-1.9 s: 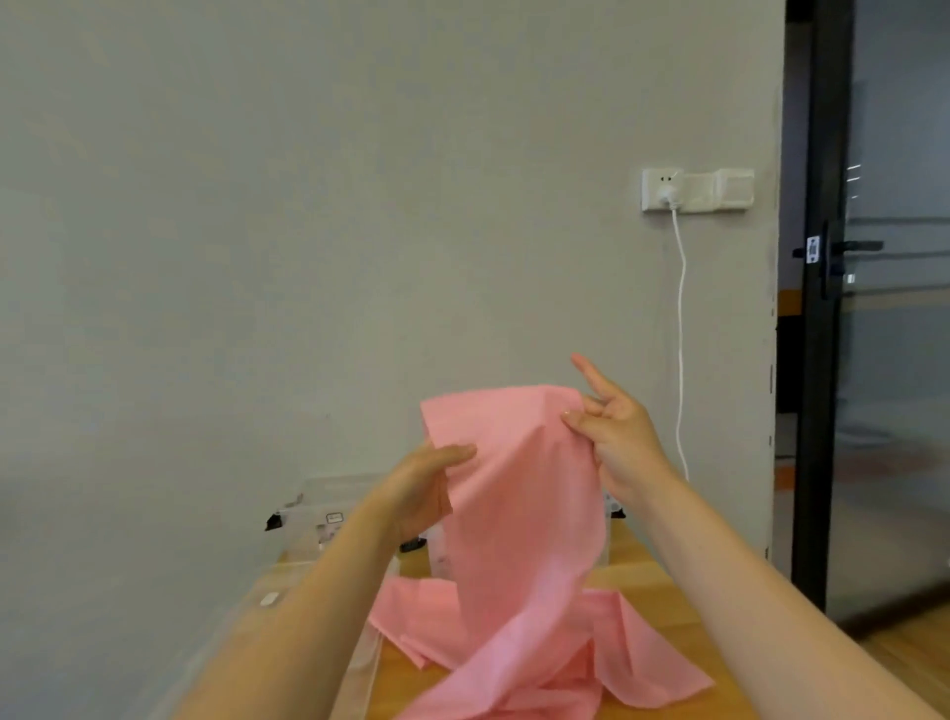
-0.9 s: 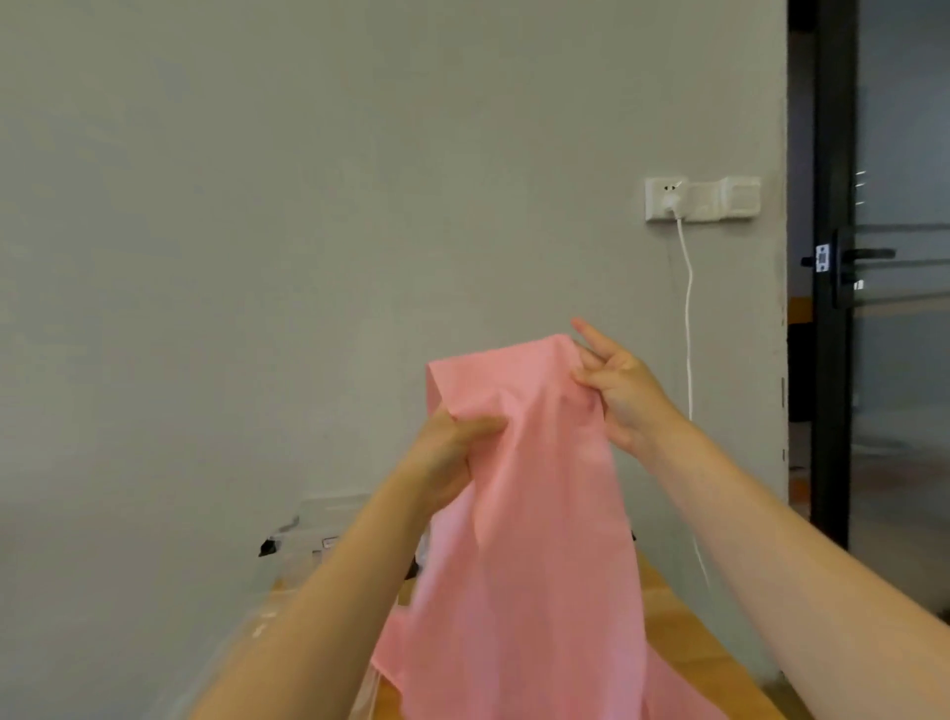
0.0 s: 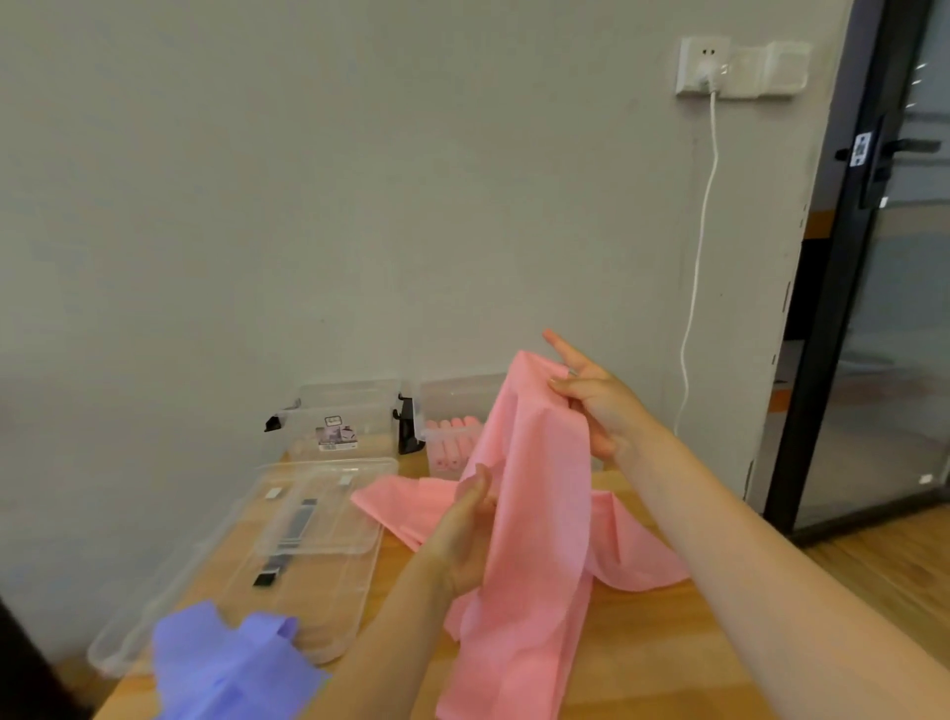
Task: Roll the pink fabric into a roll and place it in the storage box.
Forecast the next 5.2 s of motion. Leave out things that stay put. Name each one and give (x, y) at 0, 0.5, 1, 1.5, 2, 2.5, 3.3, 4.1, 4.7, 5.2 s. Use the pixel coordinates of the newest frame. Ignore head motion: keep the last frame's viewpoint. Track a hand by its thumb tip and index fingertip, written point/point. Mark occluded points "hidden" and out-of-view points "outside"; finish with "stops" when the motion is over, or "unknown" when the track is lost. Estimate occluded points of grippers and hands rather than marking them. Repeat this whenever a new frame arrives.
pink fabric strip: (534, 527) (525, 531) (521, 531) (526, 534) (530, 522) (547, 501) (540, 473) (535, 446) (551, 442) (558, 431)
left hand: (506, 463)/(542, 470) (504, 443)/(494, 418) (518, 440)/(499, 364) (523, 440)/(491, 362) (497, 415)/(460, 357) (530, 482)/(498, 447) (506, 376)/(513, 298) (471, 343)/(455, 284) (534, 439)/(514, 405) (563, 451)/(579, 413)
right hand: (542, 386)/(535, 334) (584, 381)/(580, 358) (618, 413)/(585, 411) (575, 431)/(573, 414) (564, 443)/(599, 391) (554, 389)/(577, 320) (574, 356)/(552, 376) (595, 379)/(576, 333) (582, 346)/(568, 298) (593, 327)/(579, 278)

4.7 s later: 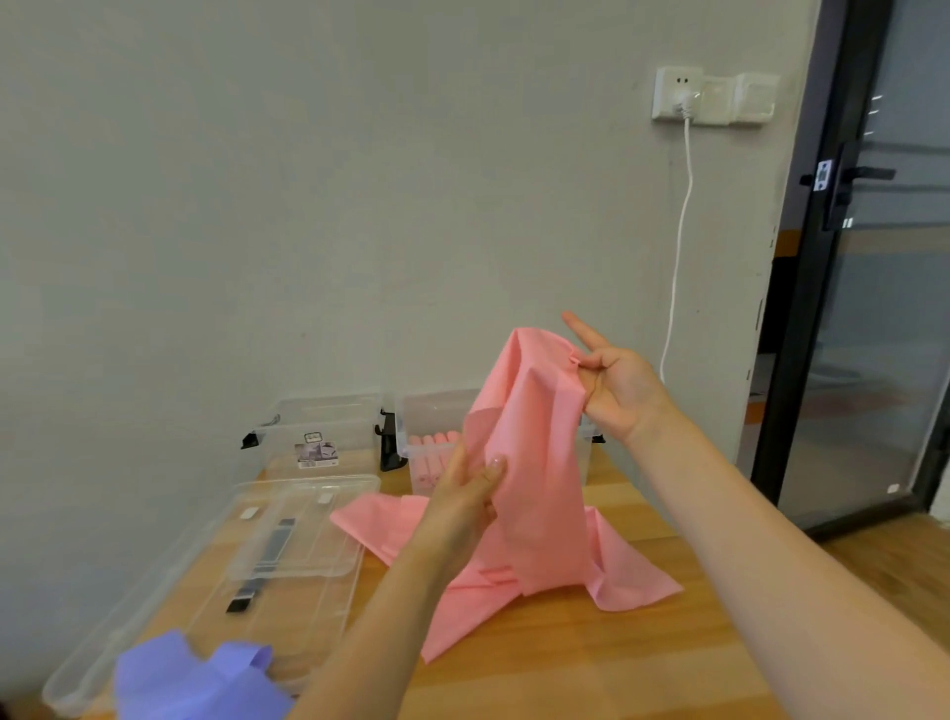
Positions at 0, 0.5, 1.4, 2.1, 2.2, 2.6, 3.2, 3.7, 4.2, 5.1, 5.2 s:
pink fabric strip: (534, 460) (542, 449) (525, 453) (512, 486) (508, 485) (511, 476) (547, 515) (558, 515) (491, 485) (515, 530) (511, 542)
left hand: (518, 458)/(498, 423) (547, 469)/(562, 432) (482, 337)/(513, 278) (454, 394)/(476, 329) (455, 374)/(481, 312) (462, 345)/(431, 332) (554, 537)/(530, 470) (567, 514)/(534, 447) (505, 362)/(480, 287) (452, 431)/(447, 366) (445, 438)/(437, 399)
right hand: (565, 364)/(550, 316) (575, 345)/(561, 296) (584, 327)/(578, 315) (599, 343)/(581, 365) (557, 363)/(541, 394) (572, 333)/(568, 300) (558, 386)/(551, 352) (565, 399)/(552, 371) (542, 400)/(557, 366) (571, 424)/(559, 407) (557, 427)/(544, 418)

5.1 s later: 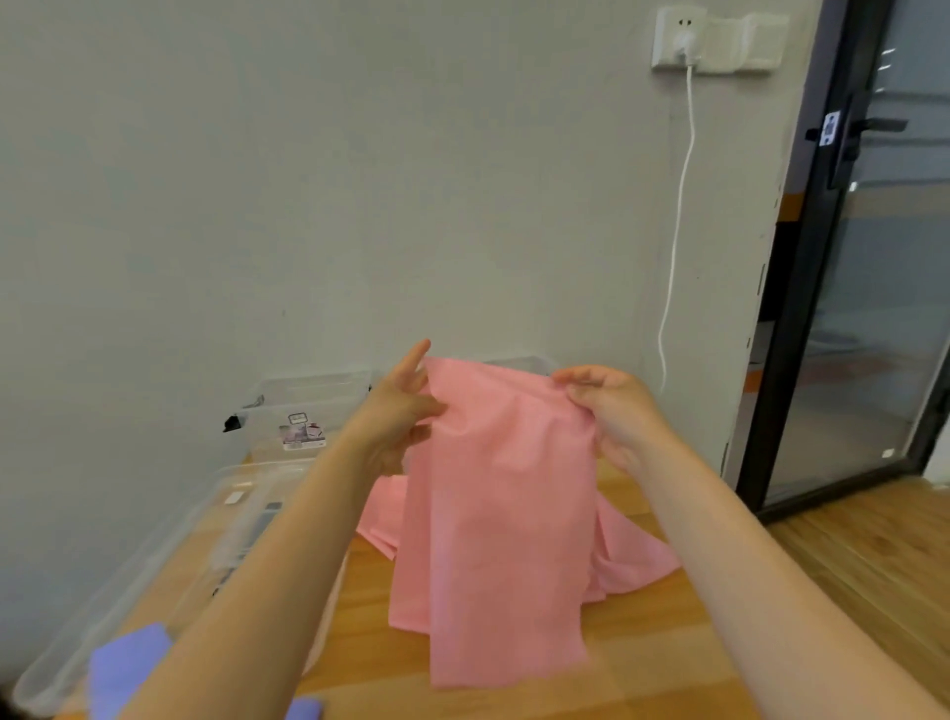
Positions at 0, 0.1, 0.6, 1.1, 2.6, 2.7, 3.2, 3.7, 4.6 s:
pink fabric strip: (508, 512) (505, 523) (502, 569) (507, 615) (512, 637) (514, 640) (514, 639) (511, 643) (508, 647)
left hand: (439, 410)/(432, 340) (433, 417)/(424, 375) (514, 673)/(515, 633) outside outside outside outside outside outside
right hand: (567, 398)/(554, 381) (551, 402)/(538, 393) (546, 683)/(534, 652) outside outside outside outside outside outside

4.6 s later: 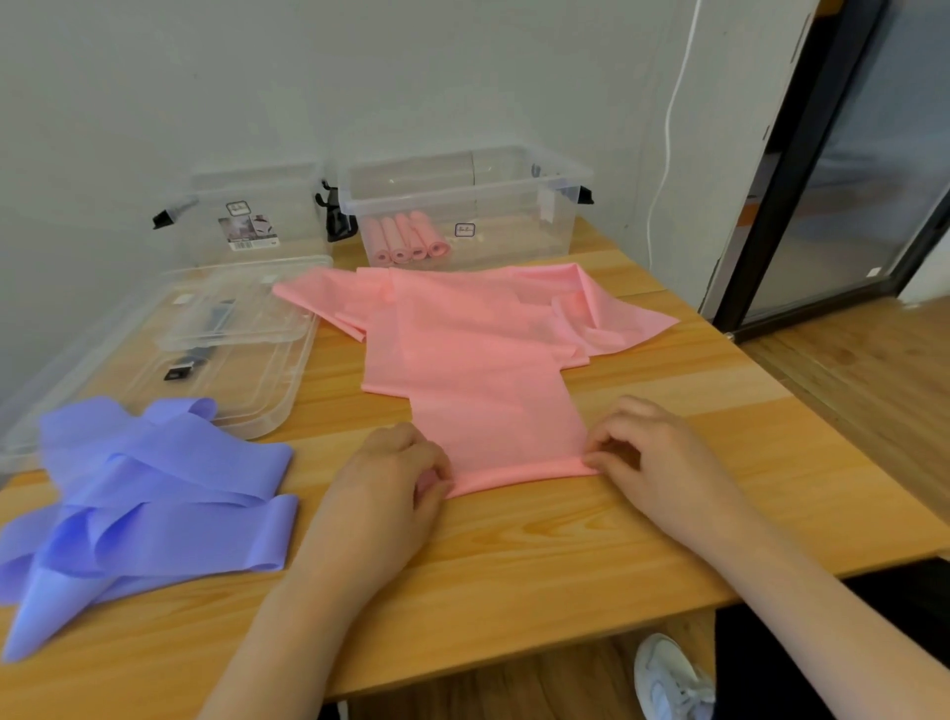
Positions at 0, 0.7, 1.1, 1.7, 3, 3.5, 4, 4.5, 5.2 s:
pink fabric strip: (482, 386) (479, 388) (478, 395) (476, 393) (475, 398) (471, 402) stops
left hand: (448, 483)/(451, 475) (452, 474)/(448, 475) (465, 493)/(457, 483) (453, 486)/(451, 477) (462, 507)/(458, 486) (467, 500)/(453, 489) (460, 488)/(451, 493) (468, 478)/(454, 485) (440, 492)/(446, 471)
right hand: (579, 461)/(581, 461) (582, 459)/(570, 461) (569, 470)/(575, 465) (571, 471)/(569, 461) (570, 464)/(571, 462) (562, 480)/(569, 472) (564, 489)/(564, 463) (564, 483)/(570, 468) (564, 472)/(560, 458)

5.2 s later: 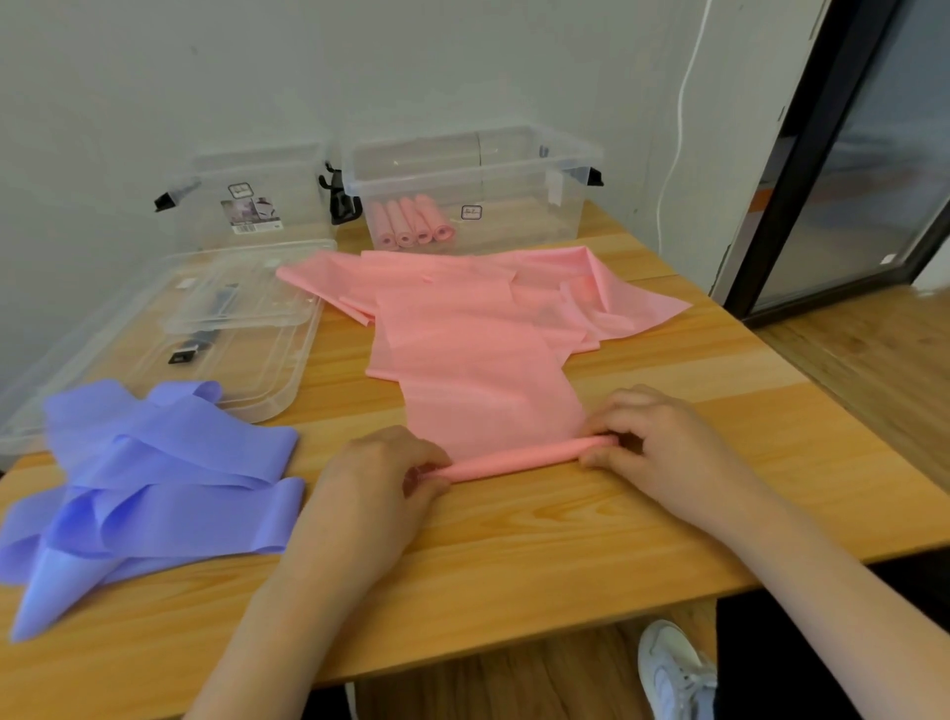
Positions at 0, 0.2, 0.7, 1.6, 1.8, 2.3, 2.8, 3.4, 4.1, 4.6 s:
pink fabric strip: (484, 390) (484, 391) (476, 400) (472, 402) (475, 403) (472, 411) (472, 417) (473, 423) (480, 437) (478, 440)
left hand: (448, 476)/(454, 456) (440, 459)/(449, 444) (439, 456)/(445, 447) (438, 451)/(433, 424) (447, 477)/(441, 468) (450, 464)/(447, 463) (454, 454)/(453, 442) (488, 506)/(459, 478) (467, 460)/(467, 449) (476, 477)/(469, 447)
right hand: (574, 457)/(570, 443) (578, 450)/(565, 439) (579, 446)/(574, 440) (574, 445)/(573, 437) (570, 452)/(569, 447) (562, 479)/(562, 456) (561, 488)/(553, 457) (570, 457)/(566, 456) (563, 507)/(551, 467) (569, 482)/(572, 466)

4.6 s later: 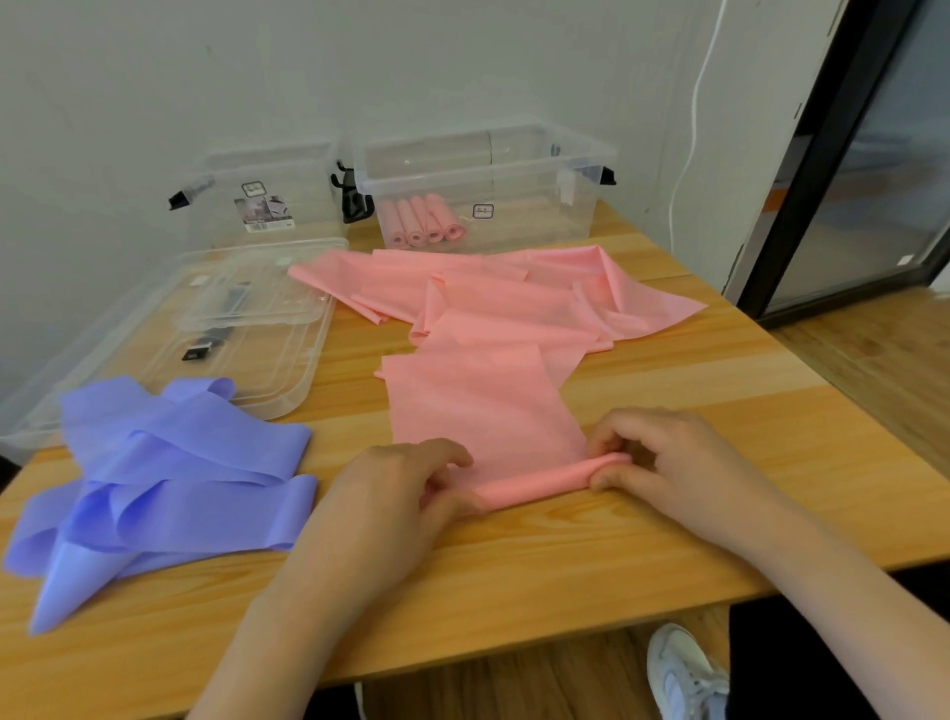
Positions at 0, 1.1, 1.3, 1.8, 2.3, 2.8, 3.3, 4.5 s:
pink fabric strip: (491, 439) (499, 439) (500, 446) (497, 449) (496, 451) (497, 447) (500, 446) (504, 460)
left hand: (489, 477)/(483, 447) (399, 451)/(417, 423) (403, 439)/(420, 418) (447, 483)/(461, 476) (445, 482)/(453, 478) (439, 474)/(448, 440) (446, 487)/(463, 469) (490, 528)/(473, 492)
right hand: (582, 483)/(587, 467) (594, 400)/(566, 410) (601, 389)/(580, 399) (586, 476)/(581, 463) (574, 490)/(569, 476) (570, 484)/(549, 438) (578, 472)/(565, 463) (574, 484)/(569, 479)

